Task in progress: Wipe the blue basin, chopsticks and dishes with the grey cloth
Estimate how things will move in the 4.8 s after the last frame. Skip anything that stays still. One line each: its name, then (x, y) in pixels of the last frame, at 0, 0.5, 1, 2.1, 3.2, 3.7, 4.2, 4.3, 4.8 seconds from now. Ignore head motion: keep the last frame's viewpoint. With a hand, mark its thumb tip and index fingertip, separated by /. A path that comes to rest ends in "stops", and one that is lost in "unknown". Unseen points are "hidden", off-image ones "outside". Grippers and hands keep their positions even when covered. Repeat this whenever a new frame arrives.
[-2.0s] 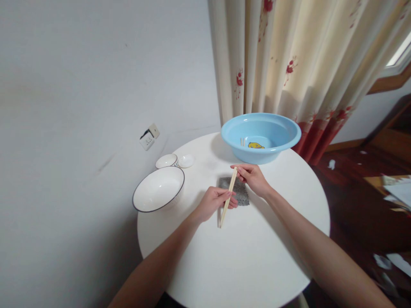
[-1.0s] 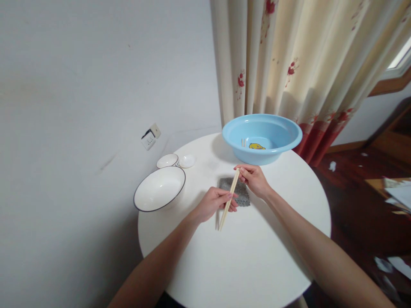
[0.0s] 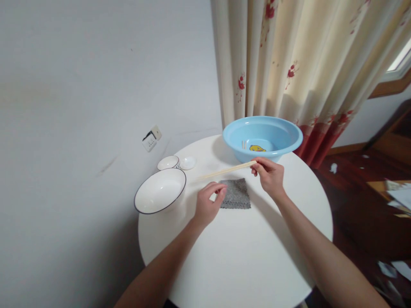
pair of pale wooden chopsticks: (225, 170) (205, 178) (200, 177) (244, 131) (244, 146) stops
left hand: (224, 191)/(226, 188) (208, 177)/(211, 176) (205, 175)/(208, 179) (205, 176)/(214, 179) (203, 176)/(218, 183) (209, 178)/(221, 189) (215, 181)/(223, 189) (217, 182)/(222, 184) (231, 201)/(229, 185)
right hand: (253, 164)/(250, 166) (232, 180)/(229, 182) (227, 187)/(224, 186) (262, 143)/(261, 145) (247, 147)/(250, 146) unknown

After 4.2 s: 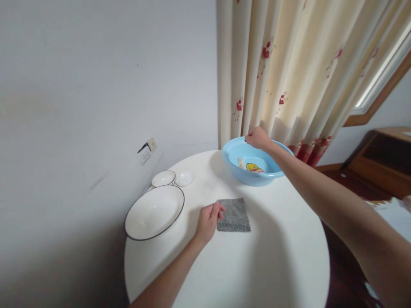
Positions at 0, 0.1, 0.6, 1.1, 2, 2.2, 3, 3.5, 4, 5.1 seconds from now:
grey cloth: (233, 215) (233, 215) (233, 215) (233, 215) (238, 212) (245, 205) (223, 212) (224, 214) (226, 219) (229, 216)
large white dish with dark rim: (155, 212) (155, 212) (155, 212) (155, 212) (168, 216) (188, 211) (222, 197) (224, 196) (226, 198) (223, 201)
left hand: (219, 203)/(225, 212) (220, 204)/(225, 206) (233, 224)/(230, 206) (233, 226)/(229, 204) (154, 239)/(152, 221) (172, 231)/(167, 209) (201, 203)/(200, 186) (206, 196)/(203, 183) (207, 196)/(206, 183) (204, 194)/(202, 184)

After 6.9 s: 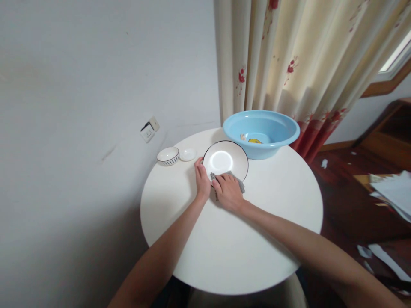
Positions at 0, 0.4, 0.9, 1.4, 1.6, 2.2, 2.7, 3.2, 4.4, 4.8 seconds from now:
grey cloth: (227, 181) (232, 178) (232, 177) (223, 182) (234, 177) (234, 176) (233, 178) (235, 177) (232, 178) (223, 184)
left hand: (201, 165)/(203, 159) (200, 159)/(202, 154) (208, 164)/(204, 155) (204, 162)/(204, 154) (204, 161)/(203, 153) (212, 166)/(205, 154) (205, 167)/(203, 159) (209, 169)/(205, 155) stops
right hand: (214, 182)/(216, 181) (217, 183)/(220, 182) (219, 180)/(221, 181) (215, 182)/(213, 184) (221, 180)/(223, 184) (222, 178)/(224, 183) (221, 181)/(222, 186) (223, 179)/(225, 185) (221, 181)/(220, 184) (218, 180)/(212, 181)

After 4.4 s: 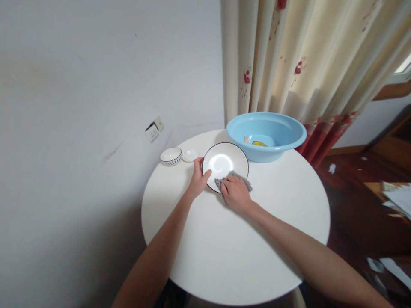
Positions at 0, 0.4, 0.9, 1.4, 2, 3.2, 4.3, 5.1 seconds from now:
grey cloth: (233, 181) (224, 187) (234, 181) (222, 186) (231, 183) (235, 180) (239, 180) (239, 177)
right hand: (221, 183)/(221, 187) (218, 182)/(213, 183) (222, 186)/(221, 185) (212, 190)/(209, 183) (219, 186)/(220, 186) (224, 183)/(223, 185) stops

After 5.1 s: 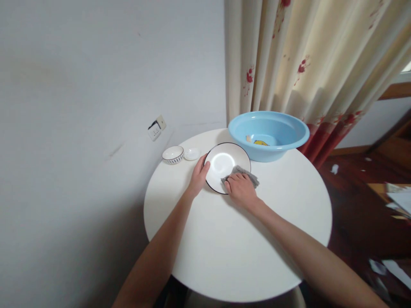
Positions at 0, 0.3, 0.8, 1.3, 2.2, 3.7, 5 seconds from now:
grey cloth: (241, 176) (242, 176) (228, 184) (238, 177) (237, 179) (220, 189) (235, 183)
left hand: (210, 162)/(211, 154) (218, 171)/(208, 154) (211, 164)/(207, 155) (216, 168)/(209, 154) (211, 166)/(210, 153) (210, 165)/(209, 153) (208, 164)/(210, 154)
right hand: (226, 182)/(228, 185) (228, 180)/(228, 184) (218, 186)/(215, 186) (223, 184)/(225, 185) (222, 187)/(224, 187) (217, 189)/(213, 192) (221, 187)/(225, 193)

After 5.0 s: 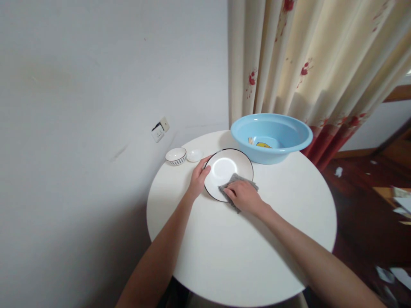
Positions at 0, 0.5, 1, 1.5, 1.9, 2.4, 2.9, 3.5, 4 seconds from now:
grey cloth: (238, 186) (243, 181) (226, 188) (243, 181) (222, 190) (243, 180) (223, 190) (244, 180) (222, 190)
left hand: (211, 166)/(213, 156) (216, 174)/(213, 157) (214, 169)/(212, 159) (219, 172)/(215, 155) (215, 170)/(213, 159) (218, 170)/(218, 157) (216, 169)/(216, 161) (222, 171)/(219, 156) (219, 169)/(216, 160)
right hand: (223, 189)/(227, 195) (227, 186)/(232, 195) (221, 191)/(219, 194) (225, 187)/(229, 194) (220, 190)/(214, 188) (225, 189)/(230, 189) (220, 190)/(214, 188) (225, 188)/(229, 190) (221, 189)/(214, 181)

